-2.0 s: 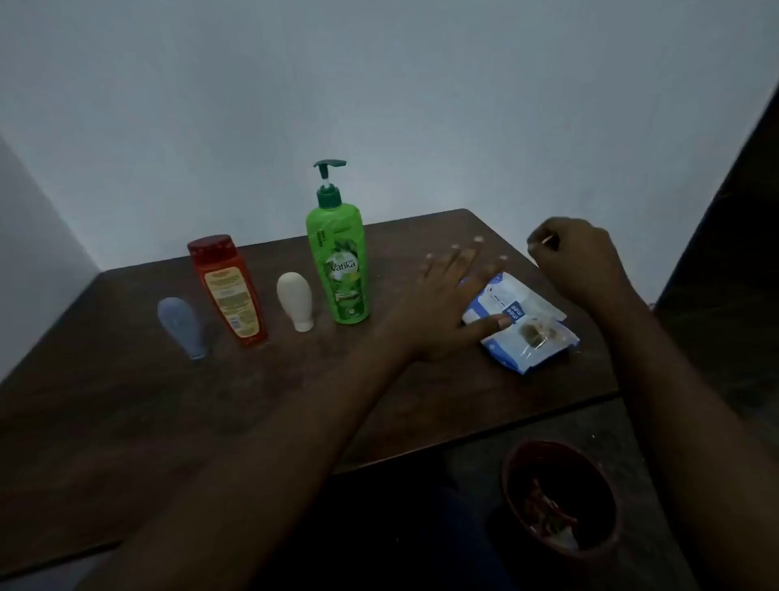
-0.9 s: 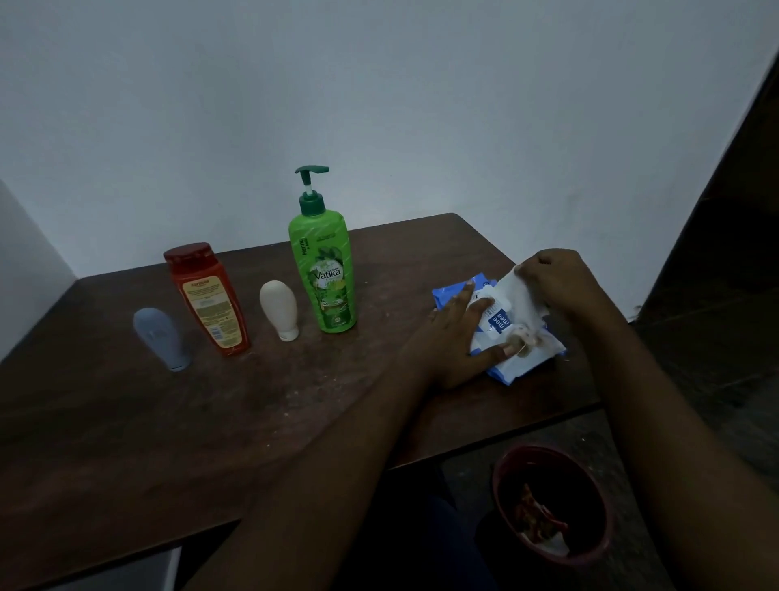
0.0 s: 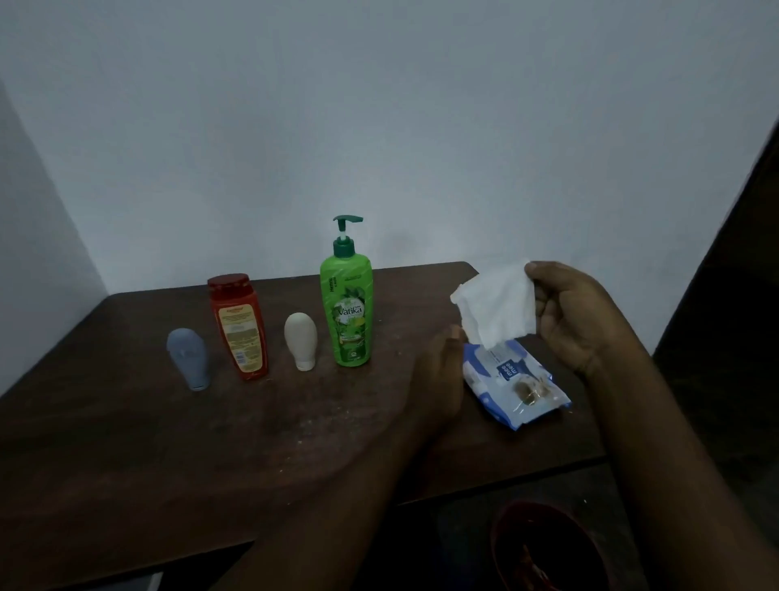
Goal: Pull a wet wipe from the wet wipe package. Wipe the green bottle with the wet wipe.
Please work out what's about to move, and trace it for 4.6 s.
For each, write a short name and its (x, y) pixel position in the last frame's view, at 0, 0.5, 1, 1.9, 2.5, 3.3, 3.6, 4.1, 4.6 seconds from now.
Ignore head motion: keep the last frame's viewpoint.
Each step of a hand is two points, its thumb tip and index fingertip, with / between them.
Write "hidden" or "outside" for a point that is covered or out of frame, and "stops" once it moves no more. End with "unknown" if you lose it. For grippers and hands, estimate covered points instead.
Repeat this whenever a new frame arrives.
white wet wipe: (497, 306) (415, 336) (378, 310) (341, 326) (346, 349) (374, 328) (434, 244) (422, 262) (413, 266)
green pump bottle: (348, 305) (348, 305) (348, 305) (348, 305) (348, 305) (348, 305) (348, 305) (349, 305) (359, 316)
left hand: (456, 329)/(470, 338) (392, 320)/(393, 311) (326, 294)/(340, 272) (312, 299)/(318, 278) (323, 317)/(328, 275) (308, 283)/(307, 268) (334, 287)/(312, 254) (372, 309)/(318, 260) (372, 326)/(345, 292)
right hand: (529, 271)/(516, 271) (445, 304)/(428, 303) (430, 279)/(414, 286) (358, 312)/(354, 265) (357, 322)/(353, 321) (385, 318)/(384, 320) (442, 234)/(442, 232) (434, 255)/(430, 250) (426, 260)/(418, 254)

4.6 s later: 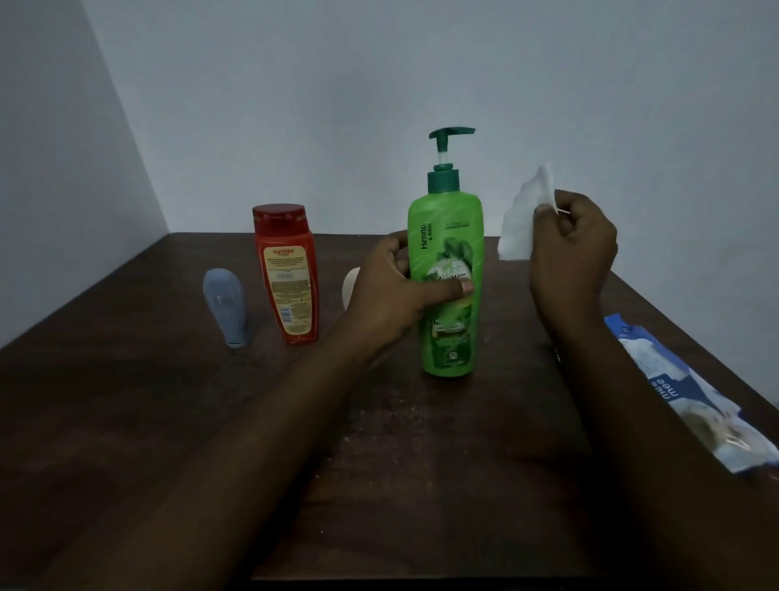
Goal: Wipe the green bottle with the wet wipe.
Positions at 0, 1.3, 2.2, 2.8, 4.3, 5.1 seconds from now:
white wet wipe: (527, 219) (459, 209) (437, 213) (445, 211) (378, 327) (401, 229)
green pump bottle: (447, 278) (423, 278) (401, 264) (398, 250) (331, 258) (332, 272)
left hand: (460, 296)/(425, 248) (399, 229)/(455, 233) (402, 217)/(467, 235) (404, 212)/(479, 239) (401, 197)/(480, 252) (398, 206)/(473, 245)
right hand: (551, 210)/(537, 202) (468, 224)/(457, 199) (453, 228)/(442, 217) (456, 214)/(453, 191) (397, 466)/(380, 346) (373, 357)/(401, 252)

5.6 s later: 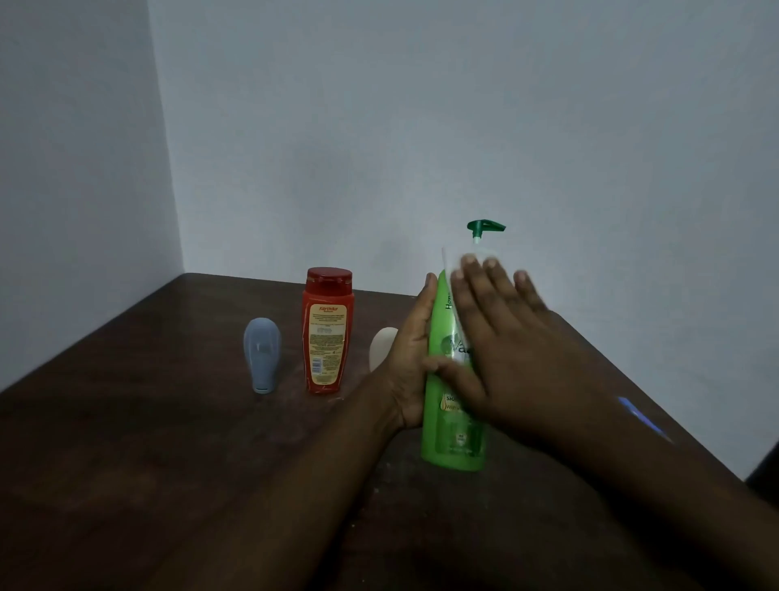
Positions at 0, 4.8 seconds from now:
white wet wipe: (455, 299) (464, 362)
green pump bottle: (455, 358) (444, 342)
left hand: (437, 290)/(493, 321) (418, 273)/(493, 297)
right hand: (429, 353)/(460, 275) (392, 446)/(454, 365)

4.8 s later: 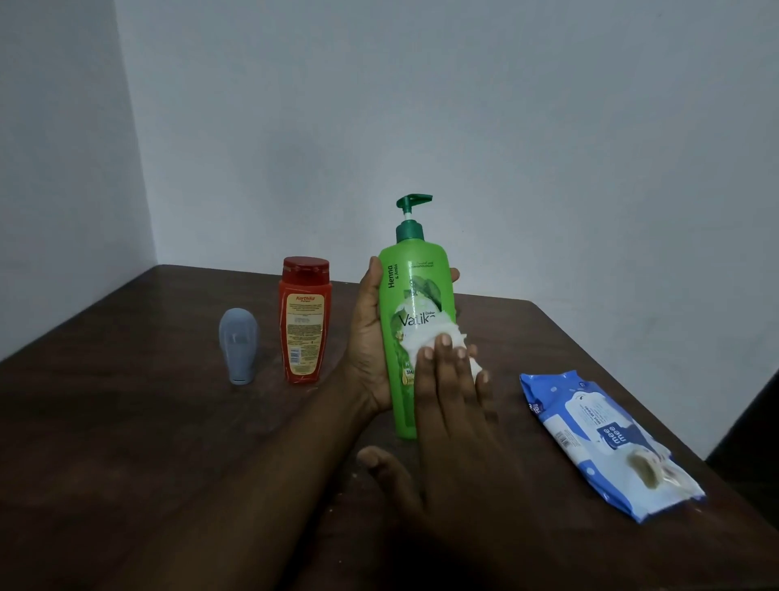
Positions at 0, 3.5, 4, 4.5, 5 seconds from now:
white wet wipe: (438, 347) (450, 435) (454, 454) (481, 408) (505, 372)
green pump bottle: (420, 329) (439, 326) (451, 337) (460, 355) (467, 362)
left hand: (395, 262)/(468, 285) (412, 267)/(461, 287) (467, 277)/(465, 286) (510, 327)/(470, 298) (473, 294)/(472, 302)
right hand: (368, 430)/(430, 351) (641, 393)/(544, 376) (474, 433)/(452, 428) (487, 394)/(475, 383) (513, 358)/(506, 341)

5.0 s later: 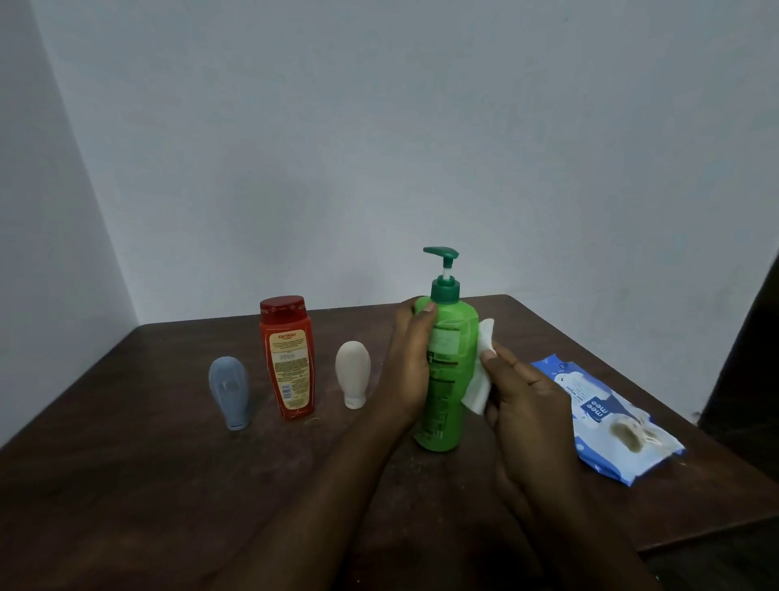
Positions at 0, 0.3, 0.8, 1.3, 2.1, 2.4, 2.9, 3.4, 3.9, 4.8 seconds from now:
white wet wipe: (481, 368) (489, 338) (499, 320) (405, 351) (473, 391) (452, 344) (459, 396) (389, 386) (436, 365) (415, 333)
green pump bottle: (446, 366) (450, 369) (442, 358) (426, 348) (431, 359) (432, 349) (399, 398) (410, 406) (413, 384) (402, 319)
left hand: (438, 302)/(441, 309) (449, 315)/(444, 308) (451, 277)/(451, 273) (416, 284)/(414, 292) (393, 290)/(396, 287) (400, 290)/(402, 286) (345, 385)/(346, 363) (331, 398)/(338, 380) (352, 367)/(353, 349) (398, 291)/(395, 274)
right hand: (485, 354)/(476, 339) (493, 319)/(479, 305) (507, 306)/(500, 286) (407, 391)/(393, 361) (445, 426)/(472, 361) (411, 365)/(446, 318) (443, 424)/(458, 374) (349, 453)/(390, 370) (404, 407)/(437, 354) (378, 393)/(422, 314)

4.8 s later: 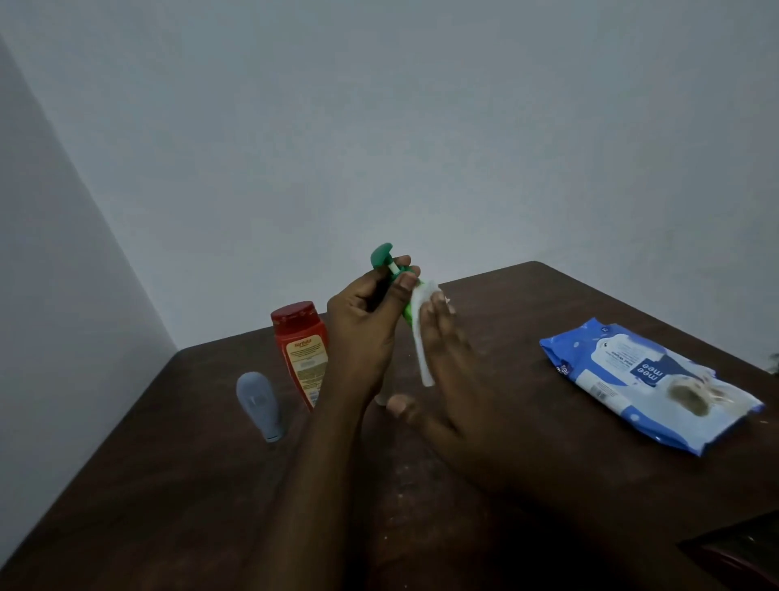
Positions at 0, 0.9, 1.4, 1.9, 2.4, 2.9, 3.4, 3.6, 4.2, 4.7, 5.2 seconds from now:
white wet wipe: (425, 323) (495, 364) (416, 292) (456, 345) (437, 333) (446, 349) (472, 351) (498, 379) (450, 327) (497, 368) (416, 313)
green pump bottle: (414, 310) (438, 339) (408, 313) (436, 336) (441, 338) (443, 339) (454, 333) (456, 334) (448, 326) (462, 333) (443, 338)
left hand: (403, 280)/(399, 262) (395, 277)/(392, 267) (390, 281)/(392, 267) (391, 277)/(399, 263) (397, 279)/(407, 265) (399, 277)/(409, 263) (411, 284)/(417, 269) (407, 281)/(414, 263) (412, 286)/(416, 269) (412, 284)/(419, 270) (395, 280)/(397, 266)
right hand: (395, 392)/(430, 301) (434, 390)/(496, 354) (394, 359)/(422, 289) (453, 357)/(453, 307) (422, 331)/(440, 285) (419, 351)/(436, 323) (450, 371)/(467, 326) (471, 399)/(489, 353) (420, 353)/(435, 299) (467, 393)/(495, 340) (392, 335)/(409, 278)

